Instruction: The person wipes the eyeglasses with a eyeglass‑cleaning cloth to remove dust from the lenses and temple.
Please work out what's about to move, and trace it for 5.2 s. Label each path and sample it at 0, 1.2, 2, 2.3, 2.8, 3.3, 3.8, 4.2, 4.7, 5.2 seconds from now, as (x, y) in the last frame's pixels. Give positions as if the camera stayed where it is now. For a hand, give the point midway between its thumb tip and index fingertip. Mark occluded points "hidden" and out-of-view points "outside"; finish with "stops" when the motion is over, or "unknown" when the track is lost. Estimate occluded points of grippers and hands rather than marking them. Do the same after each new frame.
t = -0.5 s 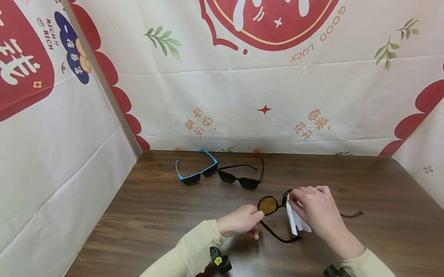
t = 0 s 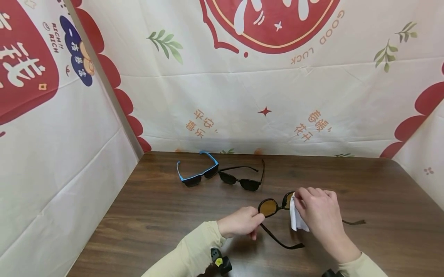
amber-lens sunglasses: (280, 207) (281, 207) (278, 204) (272, 200) (262, 194) (254, 187) (254, 184) (257, 186) (267, 192) (270, 195)
white cleaning cloth: (297, 215) (293, 222) (289, 217) (288, 220) (317, 204) (316, 215) (311, 220) (305, 222) (301, 209) (300, 204)
left hand: (268, 223) (270, 225) (267, 221) (262, 216) (250, 209) (244, 201) (243, 199) (247, 201) (252, 205) (255, 208)
right hand: (304, 198) (299, 204) (300, 202) (300, 204) (329, 191) (328, 200) (320, 204) (311, 204) (305, 193) (303, 188)

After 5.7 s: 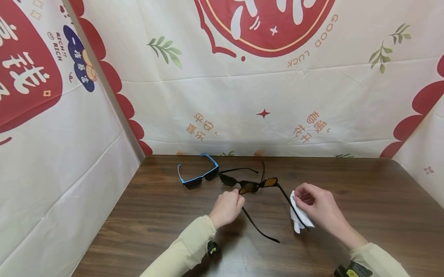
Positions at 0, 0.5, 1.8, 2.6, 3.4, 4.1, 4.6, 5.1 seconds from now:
amber-lens sunglasses: (259, 187) (246, 181) (264, 192) (267, 195) (256, 183) (258, 185) (267, 185) (275, 191)
white cleaning cloth: (299, 214) (299, 227) (292, 210) (294, 215) (315, 222) (285, 237) (272, 230) (265, 219)
left hand: (246, 201) (236, 194) (251, 206) (259, 216) (251, 203) (255, 204) (262, 206) (267, 211)
right hand: (302, 198) (305, 211) (300, 195) (301, 199) (321, 212) (293, 228) (277, 221) (268, 209)

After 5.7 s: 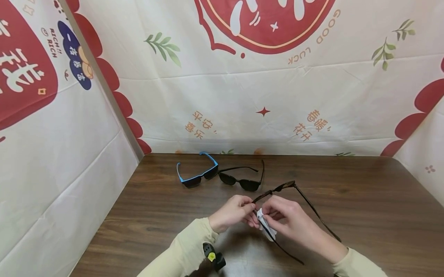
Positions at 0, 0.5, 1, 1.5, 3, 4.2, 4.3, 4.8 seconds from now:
amber-lens sunglasses: (273, 191) (266, 187) (256, 177) (258, 175) (260, 179) (282, 147) (289, 148) (309, 173)
white cleaning cloth: (267, 225) (283, 249) (292, 252) (288, 245) (271, 229) (315, 201) (316, 202) (319, 207)
left hand: (265, 210) (258, 203) (248, 192) (251, 191) (260, 195) (272, 165) (276, 165) (292, 173)
right hand: (270, 216) (282, 236) (290, 237) (278, 229) (274, 211) (329, 191) (329, 193) (333, 198)

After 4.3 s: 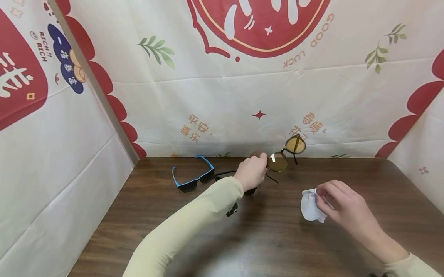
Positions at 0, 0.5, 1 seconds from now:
amber-lens sunglasses: (285, 152) (305, 176) (304, 188)
white cleaning cloth: (312, 206) (316, 211) (318, 218)
left hand: (272, 168) (288, 176) (289, 185)
right hand: (325, 197) (329, 202) (331, 209)

